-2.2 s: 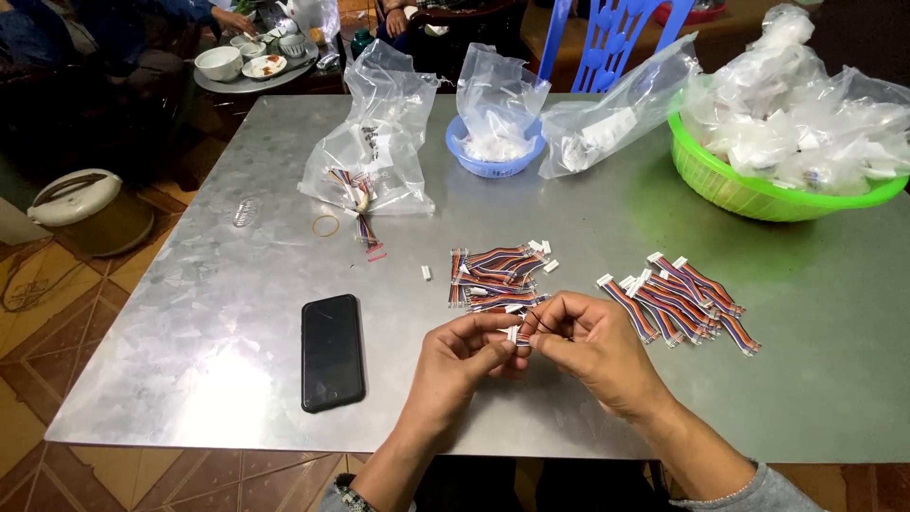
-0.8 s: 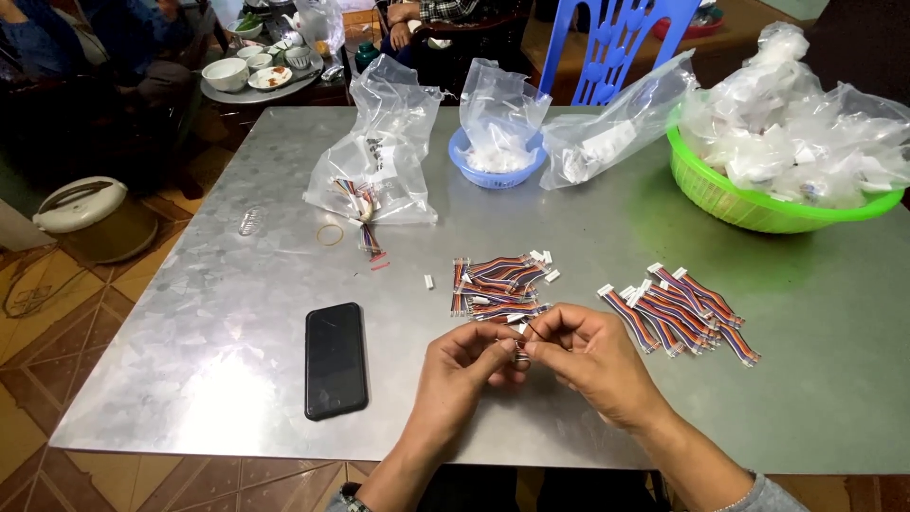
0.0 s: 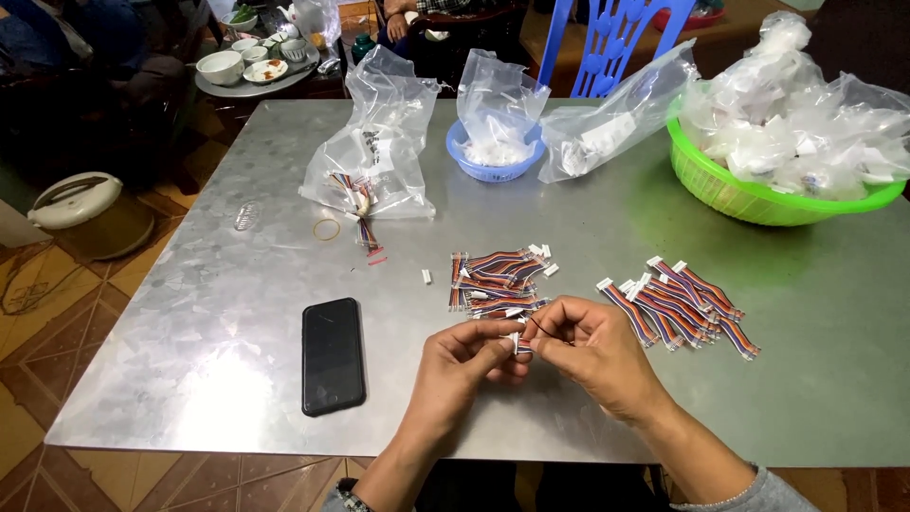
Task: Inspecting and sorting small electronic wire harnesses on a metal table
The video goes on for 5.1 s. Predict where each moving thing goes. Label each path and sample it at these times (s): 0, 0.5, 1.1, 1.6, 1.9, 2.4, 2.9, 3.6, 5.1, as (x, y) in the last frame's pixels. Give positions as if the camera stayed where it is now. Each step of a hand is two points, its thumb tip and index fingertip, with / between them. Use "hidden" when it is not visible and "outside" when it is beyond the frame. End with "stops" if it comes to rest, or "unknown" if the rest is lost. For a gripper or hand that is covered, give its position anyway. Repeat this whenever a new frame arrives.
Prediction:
multicolored ribbon wire harness with white connector: (528, 338) (526, 340) (522, 341) (526, 342) (526, 343) (524, 344) (523, 344) (629, 311) (645, 321)
multicolored ribbon cable: (503, 304) (503, 304) (503, 304) (503, 304) (503, 304) (503, 304) (503, 304) (503, 304) (543, 320)
left hand: (511, 342)/(522, 326) (512, 342)/(524, 331) (511, 334)/(515, 335) (513, 339)/(519, 331) (513, 338)/(518, 331) (513, 339)/(520, 332) (513, 339)/(522, 335) (474, 331)/(468, 292) (524, 350)/(533, 358)
right hand: (530, 340)/(542, 347) (526, 342)/(538, 349) (524, 341)/(529, 348) (533, 340)/(540, 347) (532, 342)/(541, 349) (529, 340)/(536, 347) (525, 342)/(532, 347) (612, 289)/(624, 310) (522, 325)/(533, 337)

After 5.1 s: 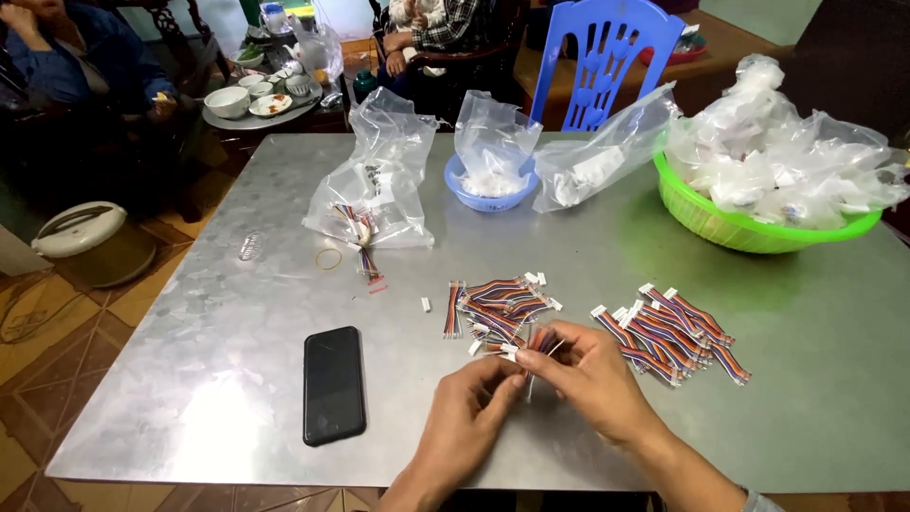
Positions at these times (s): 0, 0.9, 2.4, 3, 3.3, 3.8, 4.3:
multicolored ribbon cable: (539, 348) (528, 352) (513, 346) (567, 324) (563, 339) (546, 346) (550, 347)
left hand: (521, 378)/(530, 385) (528, 384)/(535, 394) (500, 361)/(506, 370) (493, 371)/(503, 350) (506, 385)/(491, 370) (500, 387)/(507, 374) (502, 360)/(496, 354)
right hand: (519, 353)/(530, 365) (514, 371)/(525, 378) (519, 359)/(524, 368) (557, 319)/(562, 312) (543, 335)/(544, 327) (530, 353)/(543, 360) (529, 360)/(541, 366)

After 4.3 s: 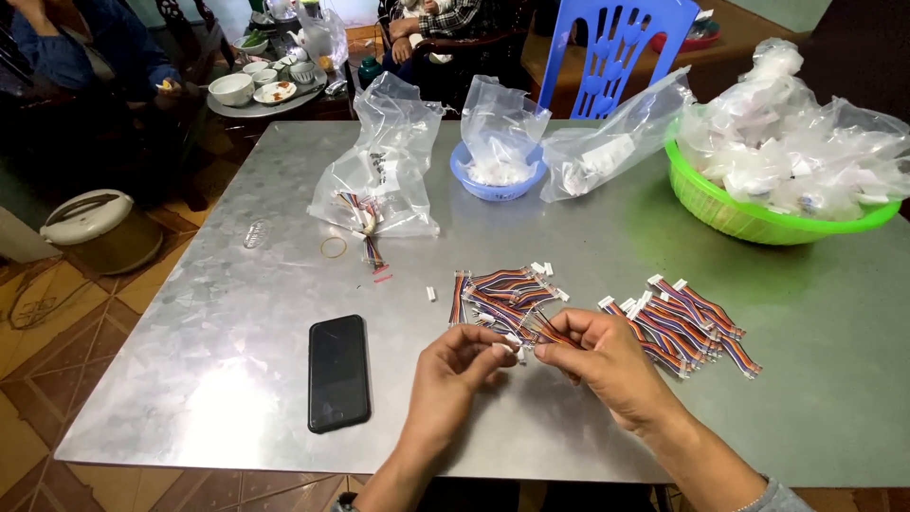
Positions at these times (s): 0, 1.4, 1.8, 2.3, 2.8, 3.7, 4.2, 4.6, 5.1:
multicolored ribbon cable: (556, 337) (546, 360) (533, 344) (538, 345) (545, 345) (539, 348) (533, 347) (543, 343) (543, 345)
left hand: (507, 350)/(501, 344) (516, 362)/(515, 343) (512, 354)/(512, 346) (513, 363)/(518, 343) (514, 360)/(521, 336) (512, 362)/(517, 342) (515, 349)/(519, 353) (517, 358)/(524, 346) (518, 363)/(523, 341)
right hand: (535, 350)/(546, 357) (521, 369)/(522, 369) (523, 358)/(531, 366) (530, 354)/(530, 356) (532, 360)/(532, 357) (526, 364)/(530, 361) (527, 360)/(530, 362) (536, 356)/(540, 355) (534, 362)/(541, 363)

